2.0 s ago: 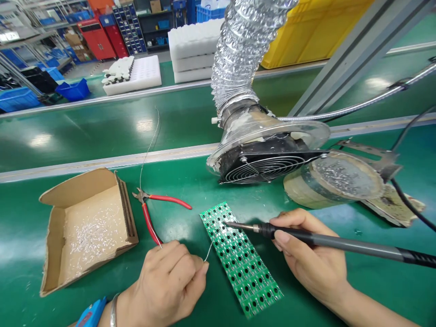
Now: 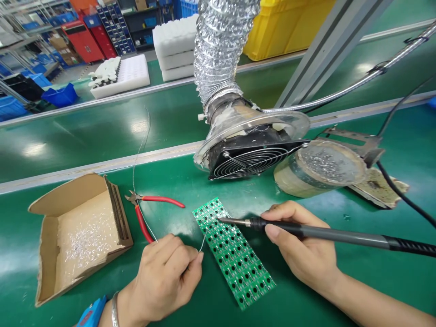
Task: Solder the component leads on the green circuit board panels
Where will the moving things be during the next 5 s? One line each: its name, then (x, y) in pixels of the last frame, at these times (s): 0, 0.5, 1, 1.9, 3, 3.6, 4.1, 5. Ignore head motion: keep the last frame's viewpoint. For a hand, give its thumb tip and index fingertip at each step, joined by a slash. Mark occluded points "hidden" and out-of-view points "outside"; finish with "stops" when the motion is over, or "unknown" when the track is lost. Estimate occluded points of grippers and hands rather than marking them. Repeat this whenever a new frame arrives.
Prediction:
grey and black soldering iron: (324, 233) (328, 232) (330, 233) (335, 229) (343, 240) (341, 241) (332, 244) (329, 244)
thin silver solder wire: (146, 223) (150, 221) (153, 220) (158, 213) (161, 224) (162, 217) (155, 223) (151, 222)
left hand: (195, 252)/(195, 265) (200, 249)/(200, 260) (202, 245)/(203, 251) (212, 240)/(212, 237) (209, 255)/(217, 251) (212, 248)/(219, 245) (205, 253)/(212, 250) (202, 254)/(209, 252)
right hand: (265, 223)/(264, 221) (266, 222)/(264, 222) (267, 221)/(267, 222) (275, 219)/(275, 216) (279, 226)/(278, 225) (278, 228)/(278, 226) (271, 231)/(271, 230) (269, 232)/(266, 230)

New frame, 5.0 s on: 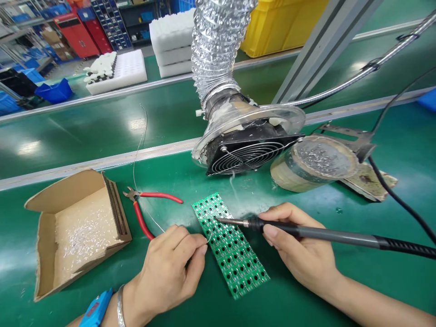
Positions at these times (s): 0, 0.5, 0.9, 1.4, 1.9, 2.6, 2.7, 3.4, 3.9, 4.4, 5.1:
grey and black soldering iron: (322, 234) (316, 239) (316, 232) (306, 239) (306, 241) (301, 243) (301, 243) (266, 290) (320, 265) (309, 252) (313, 246)
thin silver solder wire: (150, 217) (148, 208) (145, 209) (141, 206) (139, 204) (138, 205) (138, 205) (149, 236) (126, 249) (126, 245) (130, 235)
left hand: (200, 247)/(207, 245) (202, 242)/(207, 241) (198, 245)/(203, 244) (197, 245)/(201, 245) (197, 244)/(200, 246) (194, 244)/(196, 247) (194, 242)/(197, 245) (214, 299)/(216, 307) (178, 270)/(181, 280) (174, 264)/(175, 276) (181, 257)/(183, 267)
right hand: (265, 224)/(262, 223) (260, 227)/(259, 228) (264, 224)/(260, 221) (254, 230)/(253, 228) (259, 232)/(256, 229) (247, 234)/(244, 233) (246, 233)/(245, 232) (244, 289)/(232, 296) (259, 246)/(256, 239) (252, 238)/(249, 237) (258, 231)/(255, 231)

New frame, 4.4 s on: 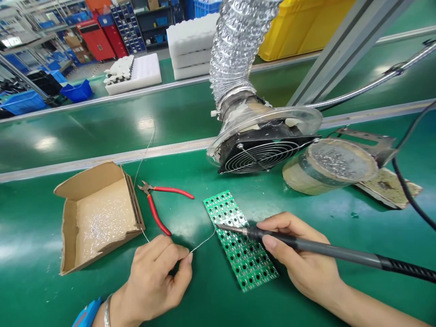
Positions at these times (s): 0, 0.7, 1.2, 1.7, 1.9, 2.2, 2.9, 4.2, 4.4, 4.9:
grey and black soldering iron: (322, 249) (326, 243) (334, 243) (343, 240) (343, 240) (349, 240) (353, 241) (366, 238) (365, 239) (372, 243)
thin silver solder wire: (142, 231) (147, 223) (147, 220) (151, 213) (152, 212) (154, 209) (158, 203) (159, 193) stops
left hand: (186, 253)/(187, 263) (193, 247)/(195, 256) (195, 246)/(197, 255) (204, 237)/(204, 246) (204, 236)/(204, 245) (205, 234)/(207, 242) (212, 233)/(213, 236) (218, 230)/(220, 232) (219, 230)/(222, 231) (222, 230)/(225, 230)
right hand: (263, 234)/(260, 232) (269, 227)/(267, 227) (280, 229)/(276, 226) (277, 224)/(273, 223) (275, 223)/(273, 223) (284, 223)/(280, 222) (282, 224)/(281, 223) (294, 220)/(293, 219) (291, 221)/(291, 219) (300, 224)/(298, 221)

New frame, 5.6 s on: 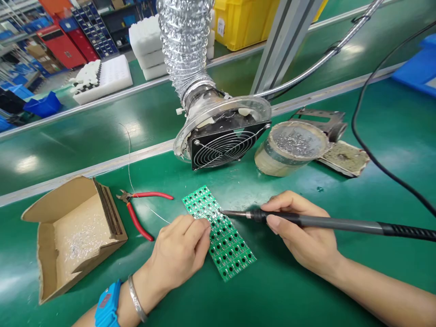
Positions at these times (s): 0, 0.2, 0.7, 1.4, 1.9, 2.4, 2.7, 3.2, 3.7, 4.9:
grey and black soldering iron: (324, 223) (323, 223) (323, 222) (321, 222) (319, 222) (319, 222) (319, 221) (318, 223) (321, 222) (316, 228)
thin silver solder wire: (136, 196) (136, 195) (145, 219) (145, 219) (147, 213) (149, 213) (148, 212) (148, 211) (149, 212) (146, 215)
left hand: (205, 230)/(209, 229) (205, 231)/(208, 228) (196, 239)/(199, 241) (199, 238)/(201, 237) (203, 234)/(204, 234) (204, 233)/(205, 233) (204, 233)/(205, 232) (205, 232)/(206, 232) (204, 233)/(206, 232) (199, 236)/(201, 235)

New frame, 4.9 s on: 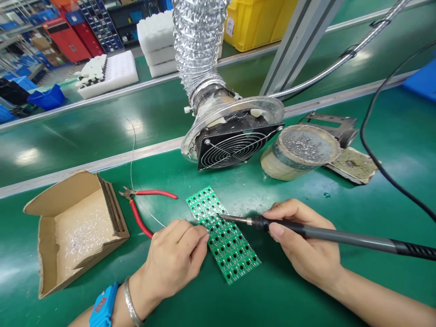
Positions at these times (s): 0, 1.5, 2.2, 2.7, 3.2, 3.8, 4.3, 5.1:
grey and black soldering iron: (326, 234) (313, 238) (309, 238) (304, 240) (304, 239) (297, 241) (301, 246) (317, 255)
thin silver solder wire: (149, 213) (147, 211) (139, 223) (139, 224) (140, 218) (135, 220) (135, 219) (125, 255)
left hand: (203, 236)/(205, 236) (203, 234)/(205, 235) (196, 248)/(199, 247) (194, 244)/(197, 243) (196, 239)/(198, 239) (190, 241)/(192, 241) (192, 241)/(191, 244) (175, 268)/(180, 271)
right hand: (268, 221)/(266, 221) (258, 227)/(256, 227) (252, 228)/(250, 227) (252, 232)/(250, 231) (250, 231)/(249, 231) (245, 231)/(244, 231) (253, 236)/(249, 232) (255, 236)/(249, 229)

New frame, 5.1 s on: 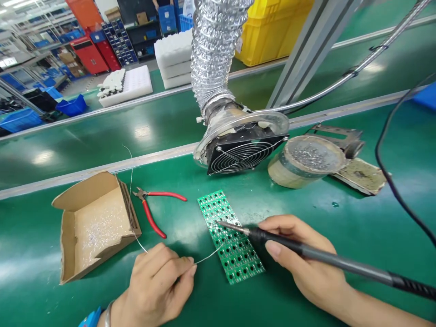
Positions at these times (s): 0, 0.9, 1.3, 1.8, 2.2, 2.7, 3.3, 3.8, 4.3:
grey and black soldering iron: (324, 257) (309, 249) (317, 246) (316, 245) (324, 241) (326, 242) (336, 237) (335, 240) (341, 238)
thin silver solder wire: (142, 246) (139, 243) (142, 241) (147, 234) (151, 234) (154, 230) (158, 223) (160, 220) (162, 210)
left hand: (185, 263)/(191, 264) (181, 259)/(185, 263) (183, 257)/(189, 259) (190, 250)/(193, 254) (196, 249)/(198, 251) (198, 247)/(200, 246) (210, 242)/(211, 249) (211, 239)/(211, 244) (218, 236)/(218, 240)
right hand: (263, 238)/(258, 230) (255, 237)/(253, 236) (267, 234)/(265, 234) (261, 233)/(260, 233) (271, 228)/(270, 228) (272, 230)/(270, 229) (278, 226)/(276, 226) (276, 228)/(276, 228) (283, 224)/(282, 223)

